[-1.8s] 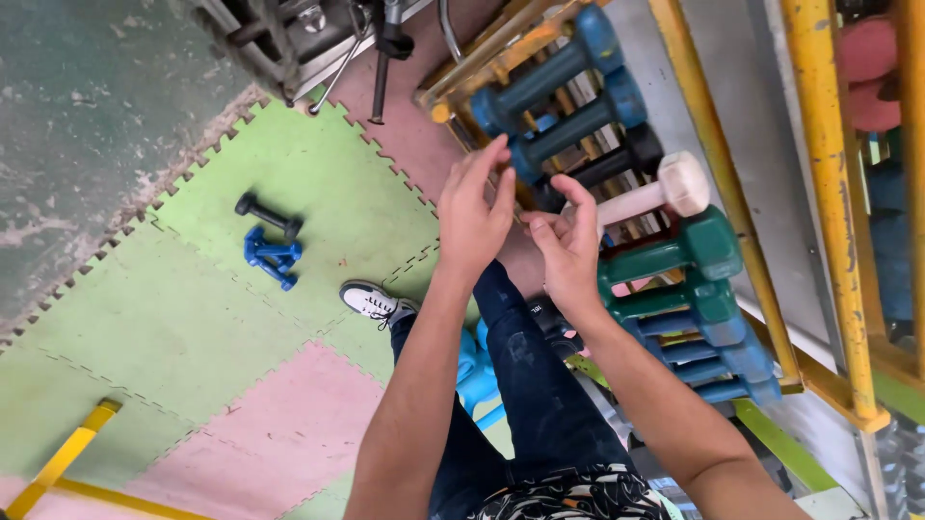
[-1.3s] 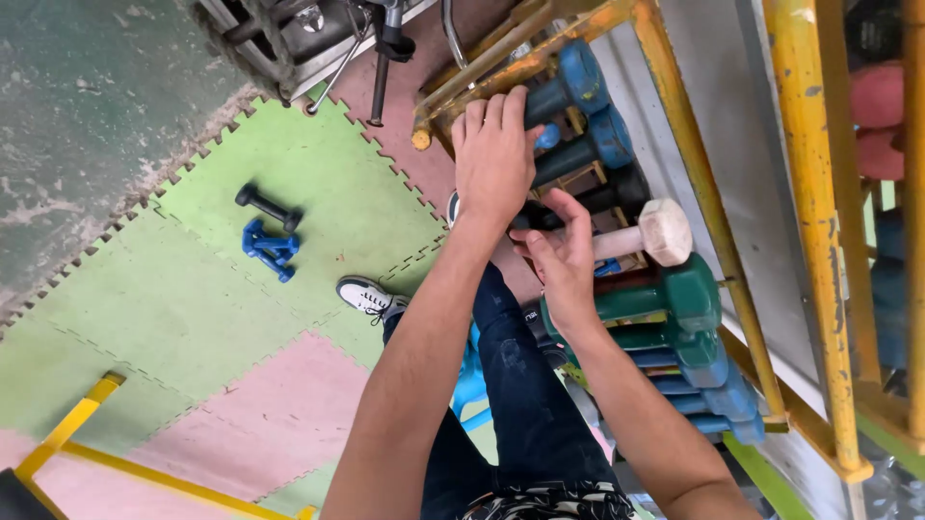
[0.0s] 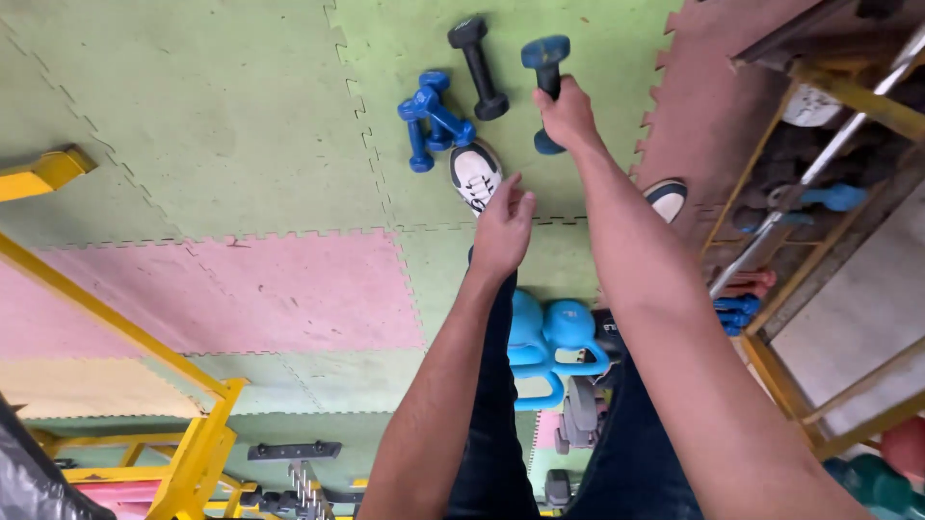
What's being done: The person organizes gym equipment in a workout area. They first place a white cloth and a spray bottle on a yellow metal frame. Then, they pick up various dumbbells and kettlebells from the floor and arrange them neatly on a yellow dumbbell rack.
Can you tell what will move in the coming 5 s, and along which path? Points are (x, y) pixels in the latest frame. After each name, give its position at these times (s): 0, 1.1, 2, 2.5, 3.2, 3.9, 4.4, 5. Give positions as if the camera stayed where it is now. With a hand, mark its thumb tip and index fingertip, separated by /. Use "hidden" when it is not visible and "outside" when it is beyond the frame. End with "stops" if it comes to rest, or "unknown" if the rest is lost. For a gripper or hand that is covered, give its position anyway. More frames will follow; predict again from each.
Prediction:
dark teal-blue dumbbell: (548, 94) (517, 63) stops
dark teal-blue dumbbell: outside outside outside outside (558, 84) (570, 51) stops
left hand: (530, 196)/(514, 175) (697, 228)/(693, 194) outside outside (594, 163)/(572, 122) (572, 160)/(566, 138) (744, 218)/(739, 190) outside
right hand: (536, 93)/(551, 90) (627, 234)/(617, 216) (877, 394)/(880, 360) (879, 372)/(847, 371) (571, 111)/(564, 122) (577, 117)/(569, 91) (687, 217)/(679, 199) (840, 433)/(862, 402)

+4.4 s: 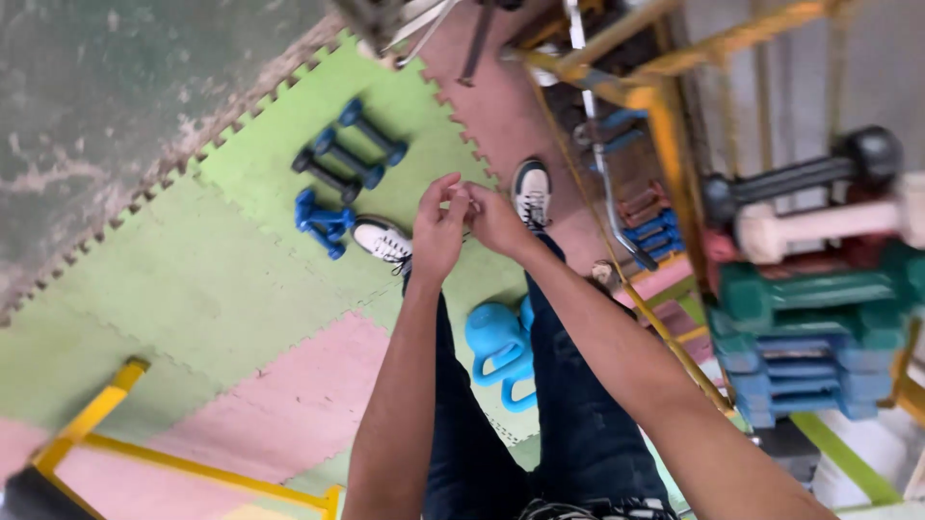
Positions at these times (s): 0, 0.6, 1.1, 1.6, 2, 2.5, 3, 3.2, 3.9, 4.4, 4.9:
pale pink-white dumbbell: (824, 222) (814, 226) (810, 243) (459, 203) (328, 198) (306, 123) (293, 126) stops
black dumbbell: (798, 176) (798, 176) (798, 176) (798, 176) (798, 176) (798, 176) (798, 176) (798, 176) (798, 176) (756, 168) (660, 186)
left hand: (459, 192)/(455, 174) (810, 250)/(822, 208) (823, 275)/(816, 228) (469, 229)/(449, 199) (334, 225)/(315, 203) (316, 196)/(288, 179) (339, 209)/(322, 193) (363, 199)/(353, 177) (708, 186)/(705, 151) (771, 183)/(755, 154) (677, 199)/(668, 173)
right hand: (458, 204)/(445, 196) (625, 300)/(629, 268) (606, 307)/(610, 286) (522, 238)/(539, 187) (313, 178)/(319, 161) (317, 101)/(327, 88) (344, 156)/(334, 141) (395, 203)/(381, 188) (637, 273)/(639, 256) (656, 295)/(656, 275) (660, 256)/(654, 251)

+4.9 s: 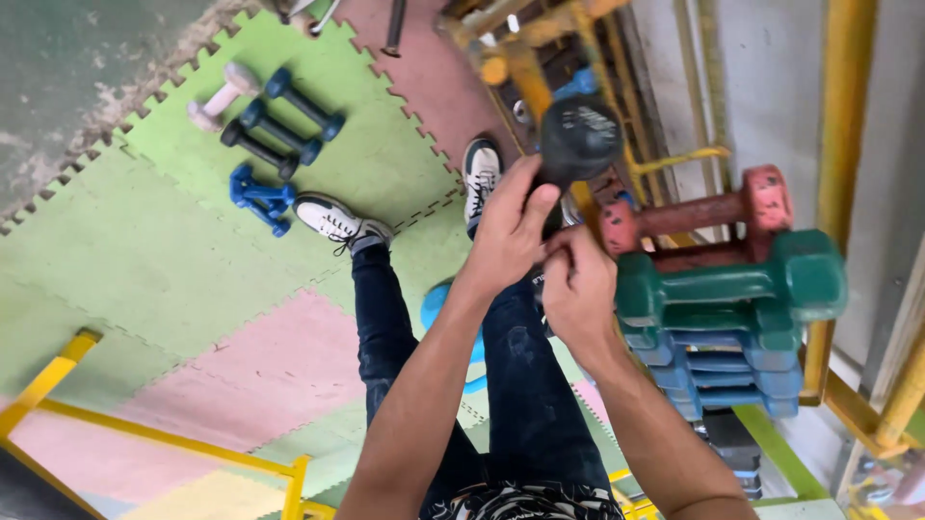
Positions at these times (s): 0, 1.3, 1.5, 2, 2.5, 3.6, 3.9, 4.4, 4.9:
black dumbbell: (564, 173) (326, 90) stops
green dumbbell: (727, 285) (727, 285) (727, 285) (727, 285) (698, 277) (364, 215) (349, 196) (328, 191) (328, 191)
left hand: (558, 189)/(556, 160) (301, 186)/(287, 166) (318, 184)/(306, 161) (485, 207)/(485, 172) (711, 309)/(709, 259) (347, 282)/(348, 267) (325, 277)/(326, 264) (307, 278)/(307, 264) (362, 302)/(361, 279)
right hand: (552, 250)/(548, 245) (365, 101)/(339, 77) (355, 125)/(341, 112) (464, 265)/(460, 251) (601, 345)/(599, 347) (355, 228)/(367, 218) (343, 202)/(352, 183) (347, 189)/(345, 177) (401, 311)/(397, 295)

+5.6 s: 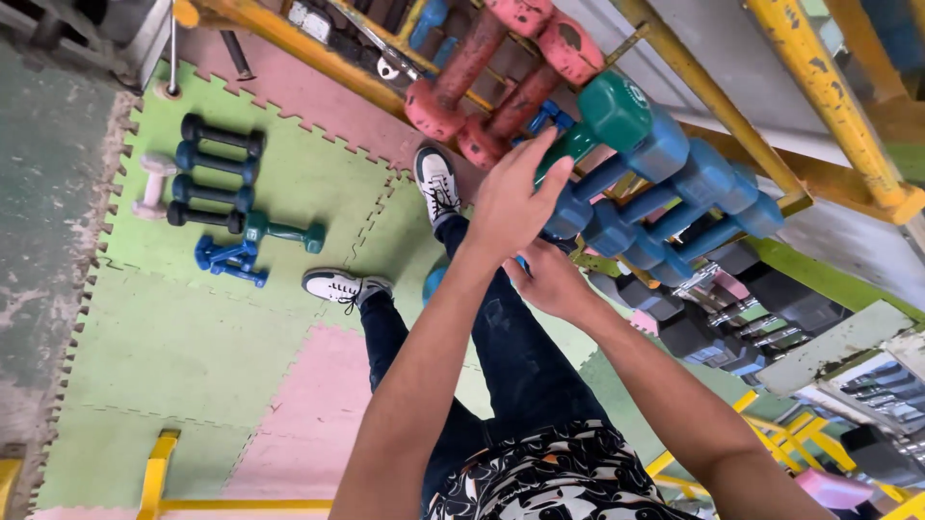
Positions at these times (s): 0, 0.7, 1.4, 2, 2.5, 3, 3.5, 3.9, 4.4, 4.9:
green dumbbell: (574, 144) (503, 210) (312, 217) (315, 188) (289, 202) stops
worn red-pink dumbbell: (474, 55) (474, 55) (474, 55) (474, 55) (474, 55) (474, 55) (487, 45) (423, 105) (338, 190) (313, 170)
left hand: (565, 162)/(552, 126) (491, 214)/(501, 196) (288, 310)/(296, 294) (270, 304)/(283, 291) (280, 269)/(278, 254) (368, 172)/(356, 141) (481, 68)/(458, 32) (413, 130)/(394, 94) (271, 235)/(290, 222) (260, 260)/(272, 248)
right hand: (506, 263)/(503, 243) (523, 259)/(521, 264) (293, 228)/(300, 214) (310, 194)/(312, 175) (300, 235)/(295, 228) (395, 215)/(376, 188) (472, 202)/(471, 198) (452, 177)/(467, 133) (332, 195)/(333, 186) (309, 176)/(314, 166)

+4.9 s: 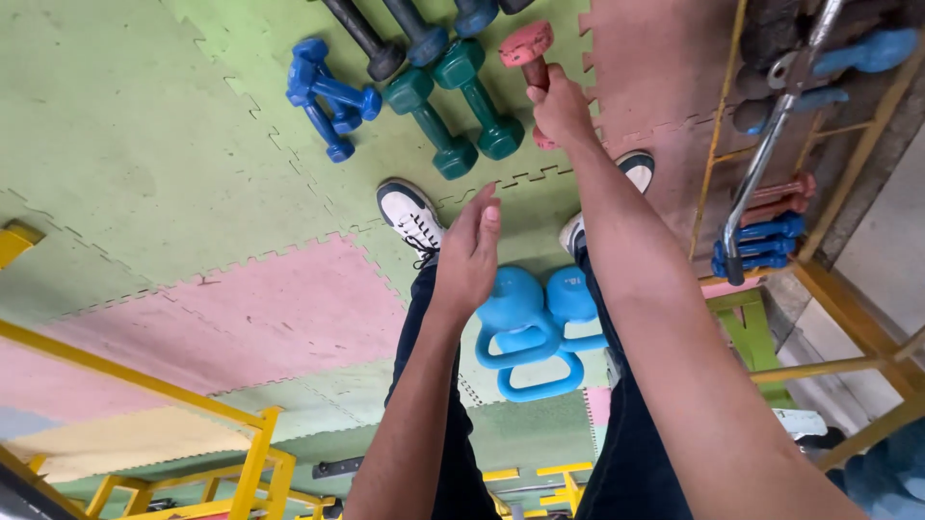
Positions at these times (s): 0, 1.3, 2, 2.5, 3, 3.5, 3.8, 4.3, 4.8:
worn red-pink dumbbell: (538, 82) (521, 65) stops
worn red-pink dumbbell: hidden outside outside (730, 196) (585, 62) (560, 24) (571, 28) stops
left hand: (492, 205)/(490, 183) outside outside (748, 330)/(736, 287) (557, 193)/(546, 168) (546, 168)/(539, 143) (569, 178)/(562, 152) (619, 275)/(616, 237) (765, 389)/(759, 348)
right hand: (530, 86)/(542, 77) outside outside (723, 217)/(747, 180) (576, 70)/(591, 52) (568, 48)/(579, 9) (568, 78)/(564, 30) (647, 228)/(646, 199) (772, 431)/(786, 417)

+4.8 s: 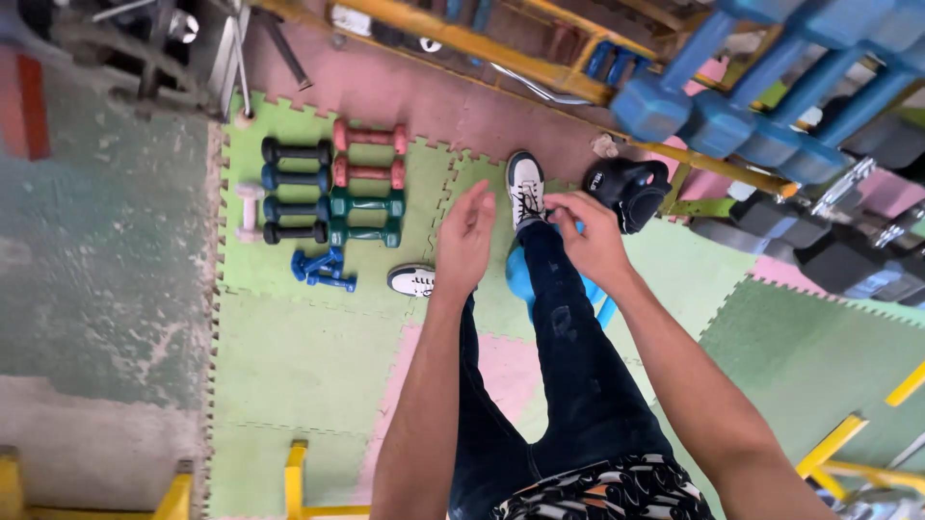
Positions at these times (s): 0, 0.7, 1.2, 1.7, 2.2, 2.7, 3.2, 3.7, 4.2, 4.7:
large blue hex dumbbell: (697, 51) (674, 58) (583, 156) (451, 175) (435, 159) (425, 159) stops
large blue hex dumbbell: (766, 72) (766, 72) (766, 72) (766, 72) (766, 72) (766, 72) (766, 72) (754, 77) (696, 144) (488, 187)
left hand: (488, 203)/(484, 185) (685, 66)/(668, 29) (572, 171)/(574, 150) (440, 218)/(427, 207) (425, 207)/(416, 197) (445, 203)/(436, 190) (551, 169)/(543, 152) (737, 96)/(718, 71) (678, 157)/(659, 146) (482, 213)/(473, 201)
right hand: (557, 210)/(546, 196) (722, 131)/(712, 118) (586, 166)/(585, 136) (444, 169)/(449, 176) (431, 152)/(440, 156) (456, 177)/(453, 172) (574, 198)/(565, 187) (698, 187)/(689, 178) (695, 177)/(694, 166) (482, 187)/(485, 187)

